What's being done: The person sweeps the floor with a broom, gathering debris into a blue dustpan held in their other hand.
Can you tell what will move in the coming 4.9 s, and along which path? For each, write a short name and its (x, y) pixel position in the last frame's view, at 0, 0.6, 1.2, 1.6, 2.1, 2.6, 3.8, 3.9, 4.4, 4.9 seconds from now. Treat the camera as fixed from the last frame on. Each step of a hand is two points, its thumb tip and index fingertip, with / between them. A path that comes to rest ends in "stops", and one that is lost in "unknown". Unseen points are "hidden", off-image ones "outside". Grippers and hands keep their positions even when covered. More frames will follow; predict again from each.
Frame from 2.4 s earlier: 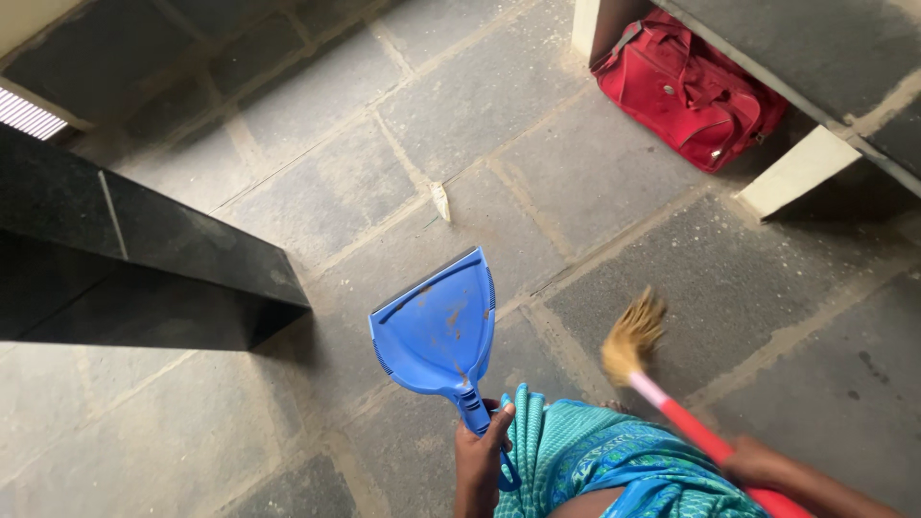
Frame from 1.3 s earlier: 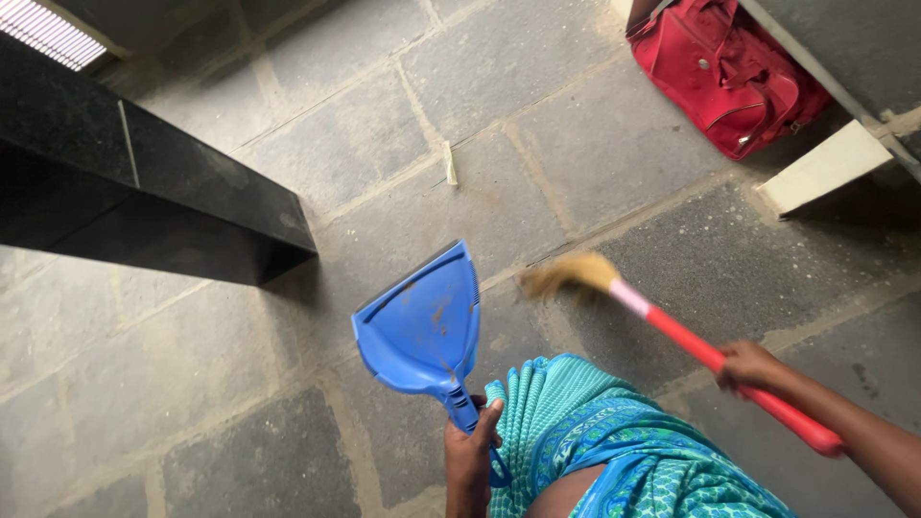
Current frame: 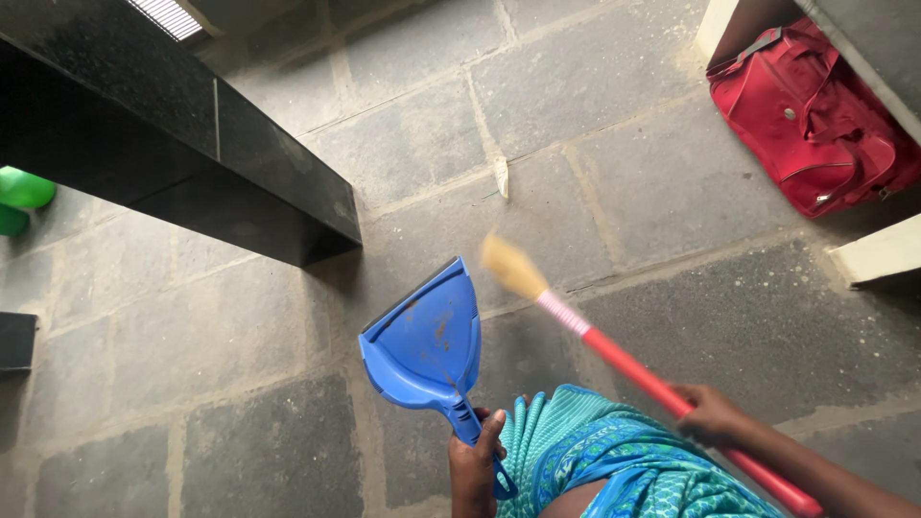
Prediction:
blue plastic dustpan: (429, 347) (398, 326) (386, 315) (399, 301) (410, 284) (413, 281) (335, 299) (329, 306) (317, 309) (313, 313)
straw broom with red handle: (633, 371) (639, 317) (609, 346) (623, 299) (623, 300) (602, 304) (551, 329) (561, 306) (545, 288) (555, 274)
small pale paper scrap: (502, 177) (502, 177) (502, 177) (502, 177) (502, 177) (502, 177) (502, 177) (502, 177) (503, 138) (499, 129)
left hand: (500, 415)/(488, 413) (461, 392)/(454, 390) (452, 376)/(445, 377) (466, 357)/(457, 360) (481, 337)/(471, 342) (482, 331)/(473, 336) (406, 347)/(401, 351) (399, 349)/(395, 355) (387, 351)/(384, 355) (383, 354)/(379, 360)
right hand: (683, 425)/(666, 383) (660, 372)/(659, 338) (644, 384)/(637, 362) (657, 350)/(652, 315) (654, 334)/(645, 314) (644, 340)/(626, 307) (580, 353)/(568, 335) (594, 331)/(589, 315) (575, 328)/(572, 298) (575, 303)/(576, 291)

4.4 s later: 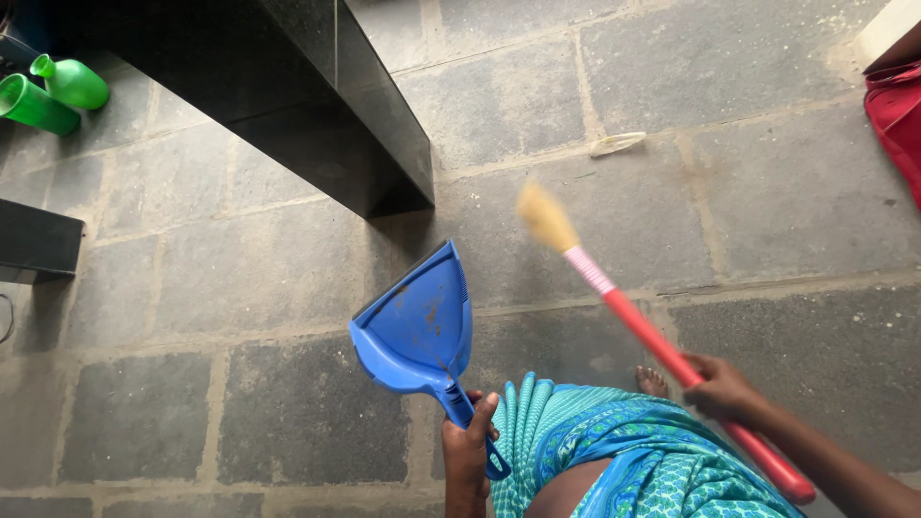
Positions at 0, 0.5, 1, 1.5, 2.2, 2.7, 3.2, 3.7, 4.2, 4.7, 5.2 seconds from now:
blue plastic dustpan: (419, 331) (415, 336) (412, 333) (414, 337) (402, 294) (349, 315) (329, 336) (326, 318) (347, 288) (373, 287) (402, 272)
straw broom with red handle: (651, 335) (664, 321) (599, 347) (657, 303) (593, 347) (578, 302) (442, 342) (527, 276) (534, 350) (586, 288) (578, 337)
left hand: (493, 398)/(483, 395) (489, 402)/(478, 400) (488, 392)/(478, 393) (494, 388)/(481, 390) (473, 357)/(462, 358) (413, 371)/(406, 373) (390, 397)/(386, 397) (382, 380)/(380, 380) (398, 361)/(394, 358) (428, 354)/(421, 354) (451, 346)/(442, 344)
right hand: (683, 392)/(679, 353) (686, 363)/(684, 344) (641, 389)/(626, 352) (678, 341)/(678, 337) (616, 370)/(608, 348) (589, 355)/(591, 322) (467, 365)/(457, 344) (529, 316)/(534, 292) (552, 379)/(551, 352) (598, 345)/(605, 308) (599, 368)/(600, 340)

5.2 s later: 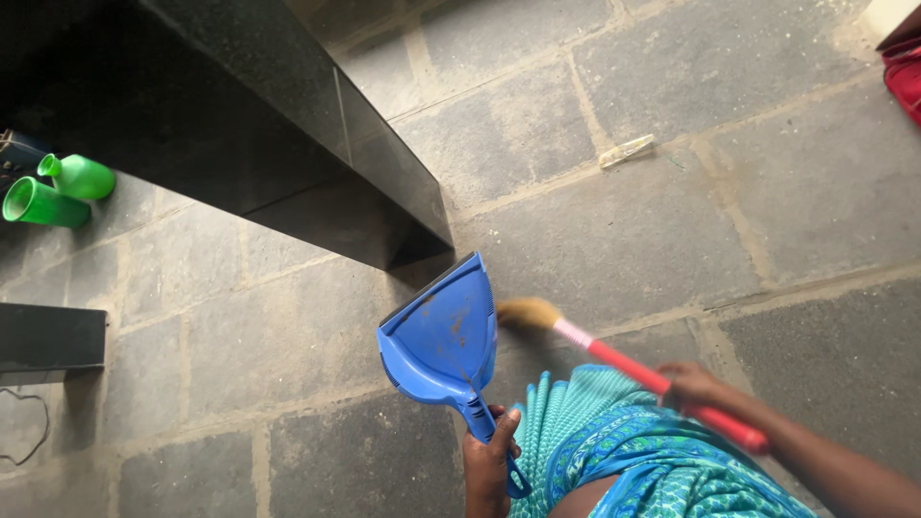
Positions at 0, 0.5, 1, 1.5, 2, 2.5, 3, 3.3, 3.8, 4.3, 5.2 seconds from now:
blue plastic dustpan: (446, 342) (443, 340) (452, 324) (459, 312) (462, 324) (427, 335) (384, 333) (366, 332) (357, 344) (366, 325) (387, 311)
straw broom with red handle: (630, 368) (660, 311) (694, 301) (736, 386) (706, 329) (641, 345) (607, 331) (572, 368) (583, 320) (593, 312) (560, 262)
small pale paper scrap: (626, 151) (697, 89) (712, 26) stops
left hand: (515, 415)/(502, 412) (513, 406)/(501, 406) (523, 395)/(511, 393) (529, 382)/(516, 381) (532, 394)/(519, 391) (502, 393)/(491, 393) (453, 392)/(446, 391) (431, 394)/(426, 391) (422, 403)/(417, 401) (435, 382)/(427, 381) (462, 348)/(455, 354)
right hand: (662, 400)/(654, 368) (691, 369)/(691, 336) (713, 357)/(717, 331) (785, 440)/(773, 400) (732, 385)/(724, 342) (681, 376)/(672, 356) (643, 377)/(636, 338) (604, 391)/(592, 368) (607, 368)/(604, 334) (628, 341)/(619, 320) (598, 269)/(585, 260)

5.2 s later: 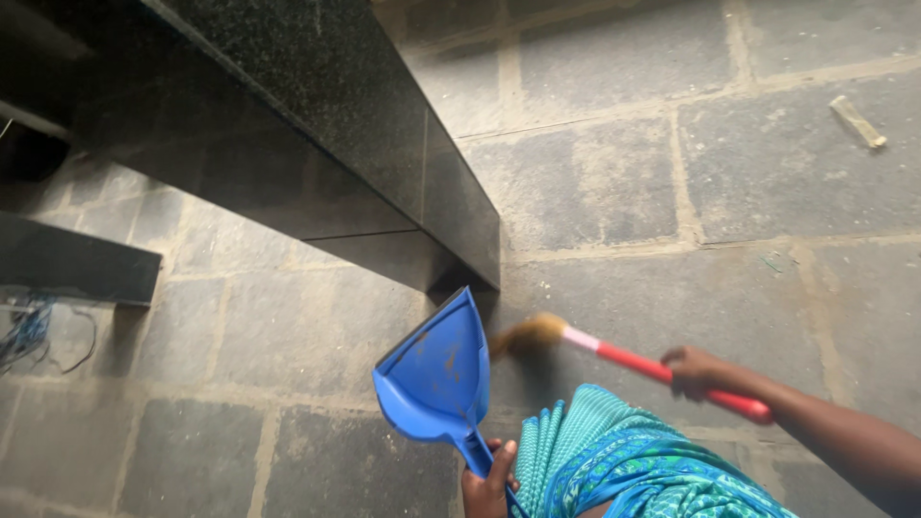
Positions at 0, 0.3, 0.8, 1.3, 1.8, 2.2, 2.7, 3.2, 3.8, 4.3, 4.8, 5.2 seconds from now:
blue plastic dustpan: (439, 380) (426, 403) (427, 388) (457, 373) (469, 372) (480, 367) (507, 352) (521, 355) (488, 368) (527, 349) (549, 348) (574, 346)
straw broom with red handle: (629, 360) (592, 288) (609, 297) (624, 351) (694, 323) (679, 343) (767, 384) (722, 373) (757, 362) (769, 435) (769, 447) (839, 453)
left hand: (511, 446)/(500, 444) (505, 458)/(492, 459) (505, 451)/(492, 450) (526, 439)/(515, 438) (536, 444)/(523, 439) (547, 441)/(533, 437) (566, 441)/(551, 432) (574, 448)/(559, 437) (538, 461)/(523, 450) (564, 458)/(552, 445) (589, 455)/(576, 443) (616, 456)/(599, 442)
right hand: (673, 383)/(658, 364) (609, 334)/(610, 306) (624, 331)/(630, 315) (661, 405)/(656, 368) (710, 369)/(714, 345) (713, 415)/(711, 376) (789, 439)/(789, 412) (750, 444)/(757, 398) (746, 426)/(768, 390) (772, 494)/(780, 463) outside/(798, 492) (852, 515)/(850, 482)

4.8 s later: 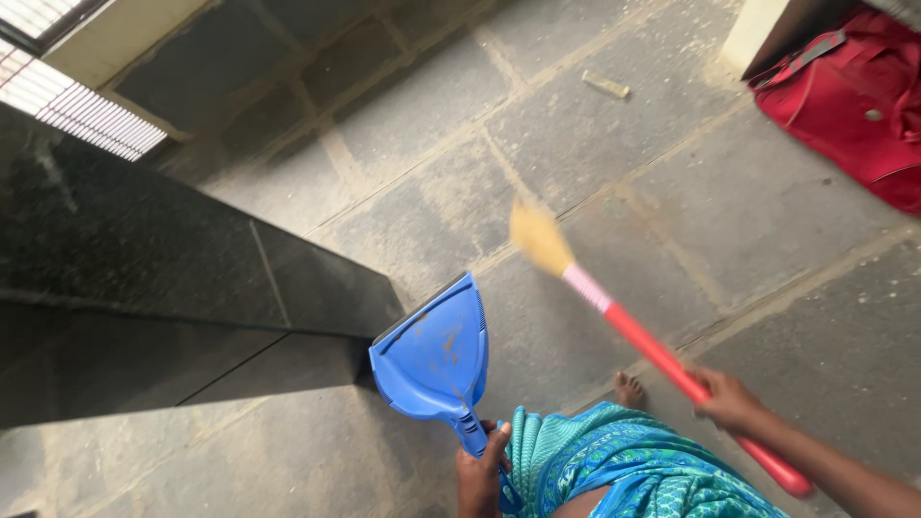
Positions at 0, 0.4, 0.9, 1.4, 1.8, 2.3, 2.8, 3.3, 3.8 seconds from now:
blue plastic dustpan: (436, 360) (450, 346) (460, 345) (464, 340) (468, 337) (484, 329) (478, 311) (463, 286) (463, 290)
straw broom with red handle: (648, 345) (689, 321) (688, 352) (718, 299) (741, 371) (748, 319) (783, 398) (721, 285) (697, 387)
left hand: (506, 430)/(497, 427) (521, 417)/(509, 414) (531, 416)/(518, 413) (535, 413)/(522, 410) (537, 412)/(525, 408) (548, 414)/(537, 409) (536, 393)/(524, 388) (511, 368)/(504, 366) (512, 371)/(502, 368)
right hand: (692, 408)/(683, 367) (718, 362)/(708, 339) (737, 408)/(722, 361) (744, 354)/(740, 326) (799, 438)/(789, 390) (783, 388)/(779, 345) (778, 445)/(784, 440) (721, 340)/(729, 322) (699, 427)/(698, 422)

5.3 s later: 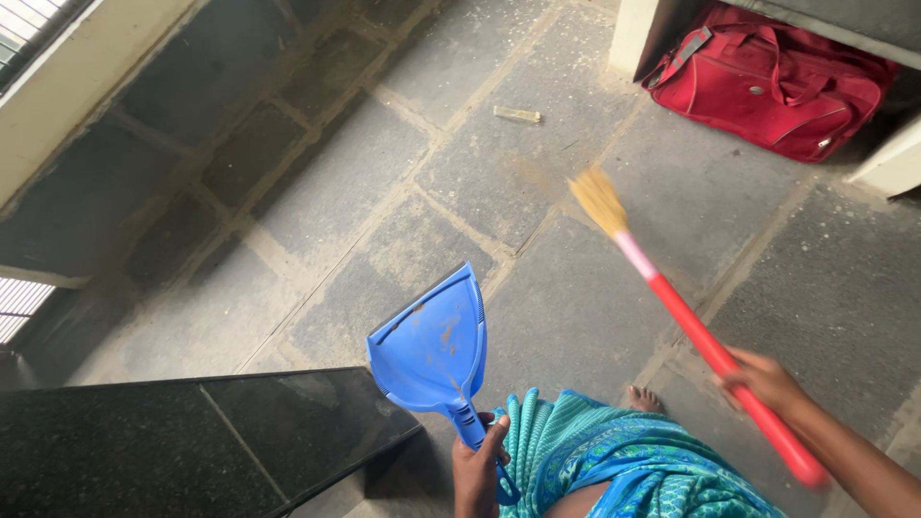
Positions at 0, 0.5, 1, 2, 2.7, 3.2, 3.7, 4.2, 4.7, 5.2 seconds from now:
blue plastic dustpan: (435, 353) (430, 362) (435, 361) (463, 320) (474, 302) (478, 285) (474, 273) (459, 268) (466, 269) (474, 268)
straw broom with red handle: (686, 319) (609, 331) (689, 321) (761, 313) (716, 277) (660, 309) (751, 278) (656, 285) (767, 269) (686, 259)
left hand: (503, 423)/(494, 417) (502, 426)/(491, 425) (511, 418)/(501, 416) (537, 386)/(526, 384) (543, 373)/(533, 372) (543, 358)/(533, 356) (535, 349)/(525, 347) (521, 341)/(511, 339) (528, 342)/(518, 340) (542, 338)/(531, 335)
right hand: (719, 381)/(711, 350) (624, 358)/(618, 357) (722, 372)/(709, 355) (756, 365)/(758, 355) (742, 356)/(748, 314) (679, 354)/(670, 337) (751, 337)/(751, 312) (686, 338)/(678, 305) (760, 322)/(762, 310) (720, 315)/(715, 281)

